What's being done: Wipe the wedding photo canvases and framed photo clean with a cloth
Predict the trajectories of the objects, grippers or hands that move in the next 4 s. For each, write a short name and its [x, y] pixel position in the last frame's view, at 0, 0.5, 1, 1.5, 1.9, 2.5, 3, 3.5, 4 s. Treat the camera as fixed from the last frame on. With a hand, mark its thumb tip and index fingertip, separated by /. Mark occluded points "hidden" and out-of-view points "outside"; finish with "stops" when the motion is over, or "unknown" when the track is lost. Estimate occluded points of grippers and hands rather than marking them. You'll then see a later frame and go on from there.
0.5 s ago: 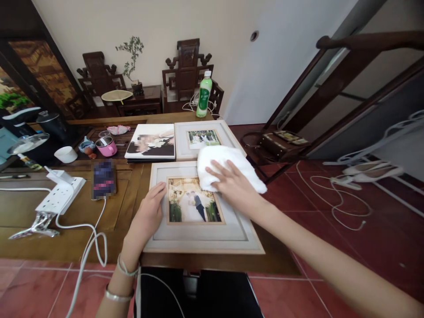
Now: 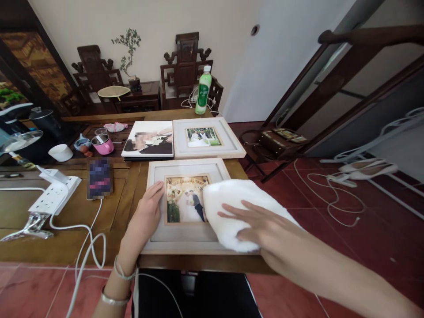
white fluffy cloth: [245, 214] [175, 163] [234, 163] [268, 242] [229, 177] [246, 233] [217, 167] [238, 227] [213, 171]
right hand: [263, 240]/[236, 243] [179, 181]/[166, 183] [240, 179]/[220, 182] [284, 275]/[252, 278] [228, 198]/[210, 191] [246, 265]/[220, 261] [209, 188]/[198, 184] [233, 260]/[206, 256] [204, 193]/[193, 191]

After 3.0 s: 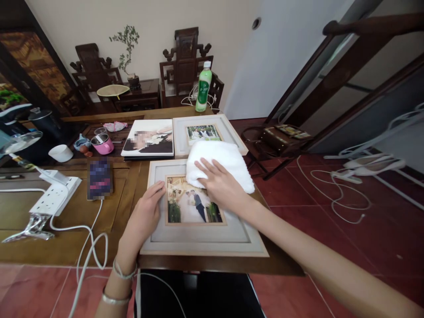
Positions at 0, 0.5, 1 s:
white fluffy cloth: [219, 166] [240, 227] [214, 170]
right hand: [211, 187]/[200, 183] [236, 261]/[208, 257] [205, 192]/[195, 190]

